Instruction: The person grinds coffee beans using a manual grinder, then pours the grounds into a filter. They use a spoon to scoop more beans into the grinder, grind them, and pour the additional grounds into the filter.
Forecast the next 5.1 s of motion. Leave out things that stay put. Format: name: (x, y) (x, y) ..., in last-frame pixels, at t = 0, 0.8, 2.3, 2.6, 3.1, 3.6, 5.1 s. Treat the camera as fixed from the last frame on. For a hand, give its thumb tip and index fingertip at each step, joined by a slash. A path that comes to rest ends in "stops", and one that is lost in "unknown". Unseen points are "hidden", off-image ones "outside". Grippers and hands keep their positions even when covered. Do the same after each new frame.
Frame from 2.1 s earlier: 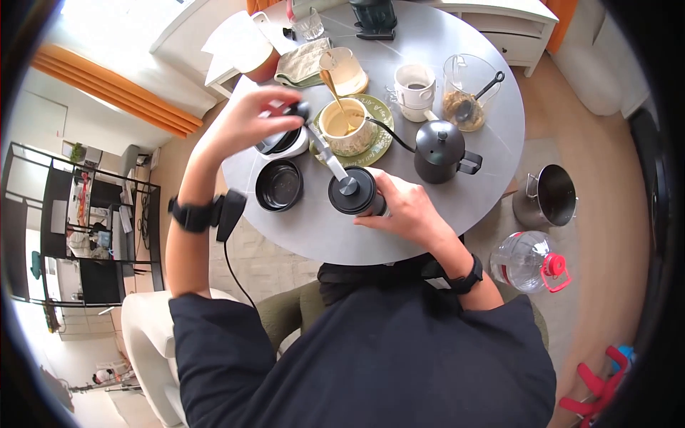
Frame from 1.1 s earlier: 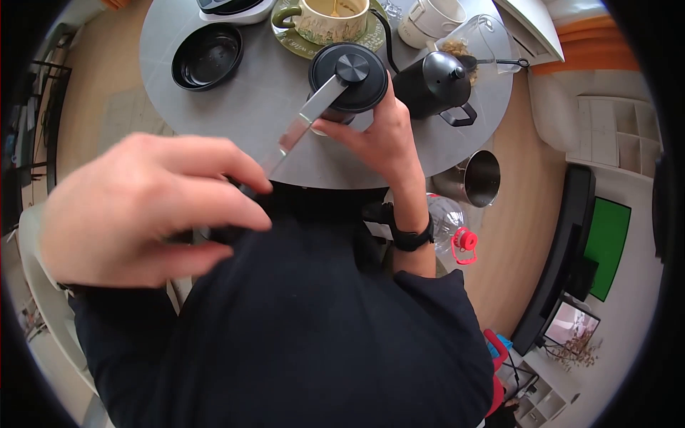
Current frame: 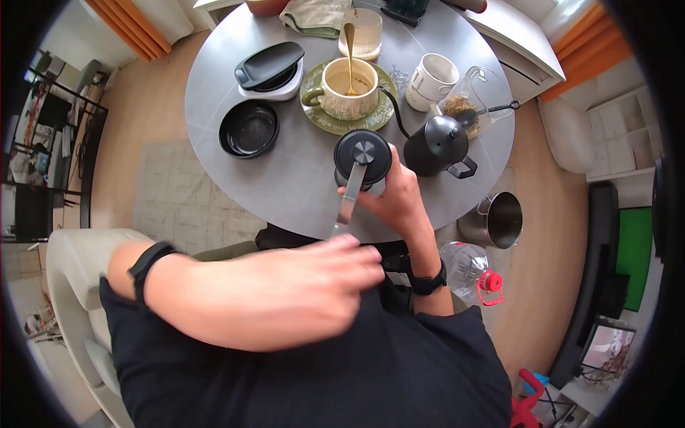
left hand: (318, 316)/(343, 295) (451, 137)/(456, 121) (264, 278)/(290, 254) (294, 83)/(302, 55) (409, 279)/(414, 268) (274, 100)/(284, 70) (484, 180)/(479, 160)

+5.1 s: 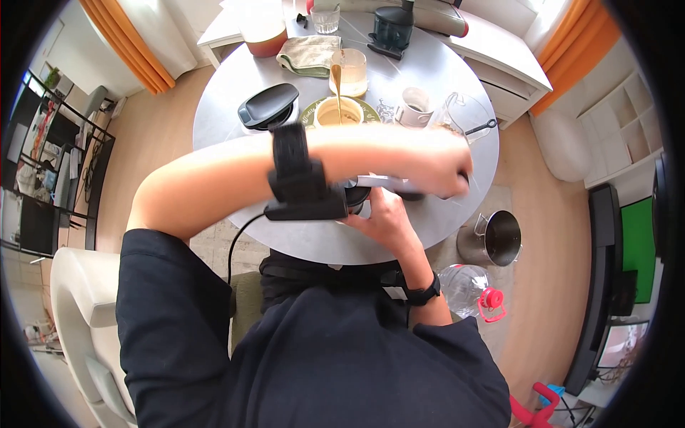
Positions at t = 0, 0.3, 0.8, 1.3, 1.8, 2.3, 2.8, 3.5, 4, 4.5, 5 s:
black manual coffee grinder: (354, 196) (346, 187) (346, 189) (345, 187) (345, 187) (347, 170) (345, 187) stops
left hand: (455, 195)/(453, 178) (320, 314)/(338, 312) (333, 98)/(332, 90) (380, 296)/(392, 281) (276, 123)/(283, 106) (426, 259)/(433, 242) (269, 128)/(278, 113) (282, 303)/(312, 295) (385, 110)/(385, 93) (278, 289)/(289, 283) (387, 110)/(384, 92)

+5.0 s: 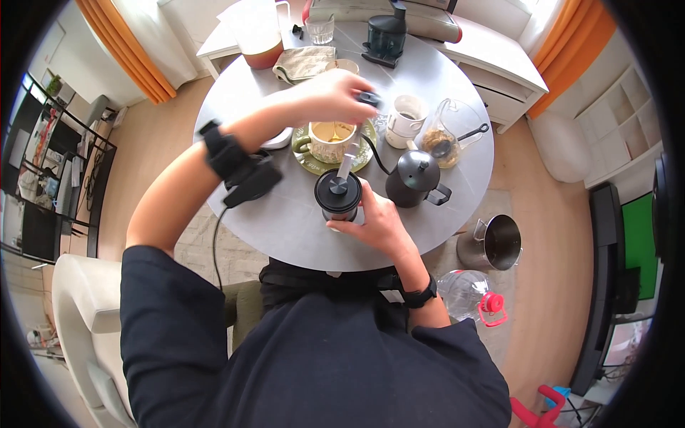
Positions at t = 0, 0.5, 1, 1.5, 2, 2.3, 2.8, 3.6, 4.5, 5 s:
left hand: (377, 119)/(375, 101) (288, 305)/(302, 290) (366, 121)/(371, 98) (280, 308)/(297, 298) (351, 110)/(351, 91) (417, 260)/(439, 253) (241, 182)/(251, 158) (272, 300)/(315, 291) (347, 308)/(369, 301) (293, 121)/(305, 96)

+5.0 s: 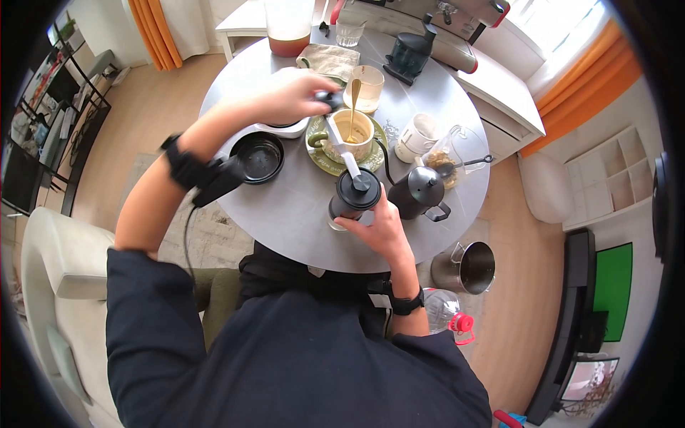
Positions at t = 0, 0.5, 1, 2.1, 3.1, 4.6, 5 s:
black manual coffee grinder: (355, 194) (356, 195) (355, 195) (354, 194) (355, 196) (344, 153) (329, 134)
clear grinder catch cup: (338, 223) (338, 223) (340, 222) (339, 222) (338, 221) (323, 224) (312, 208)
left hand: (326, 114)/(340, 93) (387, 302)/(414, 292) (290, 139)/(310, 126) (268, 168)/(281, 146) (245, 227)/(268, 229) (372, 157)/(374, 142) (361, 136)/(359, 121)
right hand: (336, 220)/(360, 184) (336, 221)/(360, 189) (337, 221)/(363, 183) (337, 220)/(361, 184) (337, 218)/(361, 182) (317, 247)/(310, 183) (295, 228)/(299, 171)

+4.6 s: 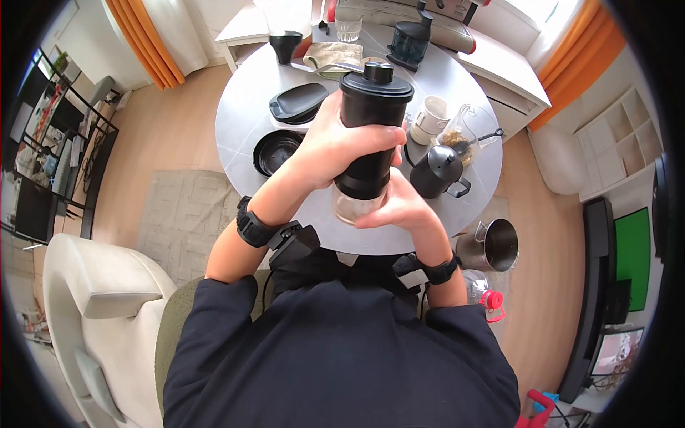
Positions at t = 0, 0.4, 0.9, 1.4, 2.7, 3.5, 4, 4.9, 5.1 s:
black manual coffee grinder: (370, 134) (353, 117) (220, 93) (200, 117) (353, 96) (366, 85) (298, 44) (305, 55) (305, 55)
clear grinder catch cup: (356, 204) (344, 191) (336, 98) (310, 88) (373, 155) (365, 157) (301, 71) hidden hidden
left hand: (399, 132)/(397, 120) (387, 114)/(381, 103) (247, 75)/(239, 68) (223, 103)/(217, 95) (367, 79)/(359, 63) (378, 71)/(378, 55) (313, 40)/(296, 33) (304, 88)/(282, 71) (297, 119)/(272, 90)
right hand: (354, 226)/(338, 168) (331, 211)/(327, 158) (322, 121)/(352, 82) (313, 103)/(318, 62) (371, 162)/(380, 134) (391, 144)/(341, 156) (452, 208)/(436, 193) (466, 216)/(463, 205) (465, 213)/(463, 204)

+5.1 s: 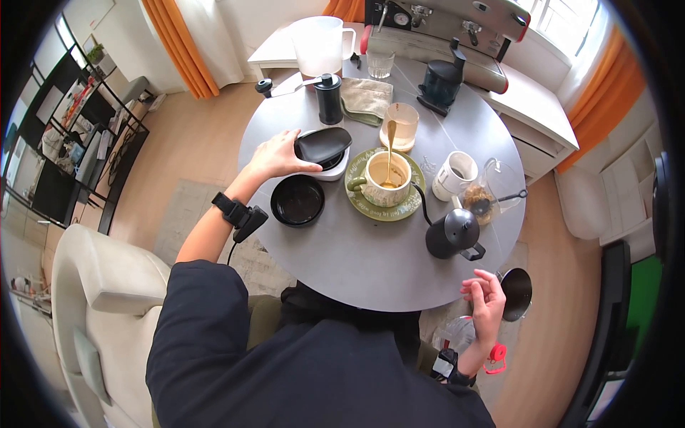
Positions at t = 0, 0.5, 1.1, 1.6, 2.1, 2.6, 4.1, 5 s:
black oval dosing tray: (322, 144) (377, 139) (455, 142) (323, 135) (322, 145) stops
black gooseneck kettle: (453, 234) (453, 234) (453, 234) (456, 239) (468, 242) (501, 235) (508, 222) (469, 255)
left hand: (317, 168)/(296, 131) (362, 164)/(351, 121) (432, 157)/(459, 113) (324, 158)/(299, 129) (318, 170)/(293, 132) (293, 205)/(292, 192) unknown
right hand: (474, 282)/(474, 271) (481, 273)/(491, 258) (477, 262)/(484, 250) (467, 260)/(469, 266) (486, 267)/(481, 275) (517, 255)/(513, 267) (521, 237)/(528, 250) (485, 277)/(481, 284)

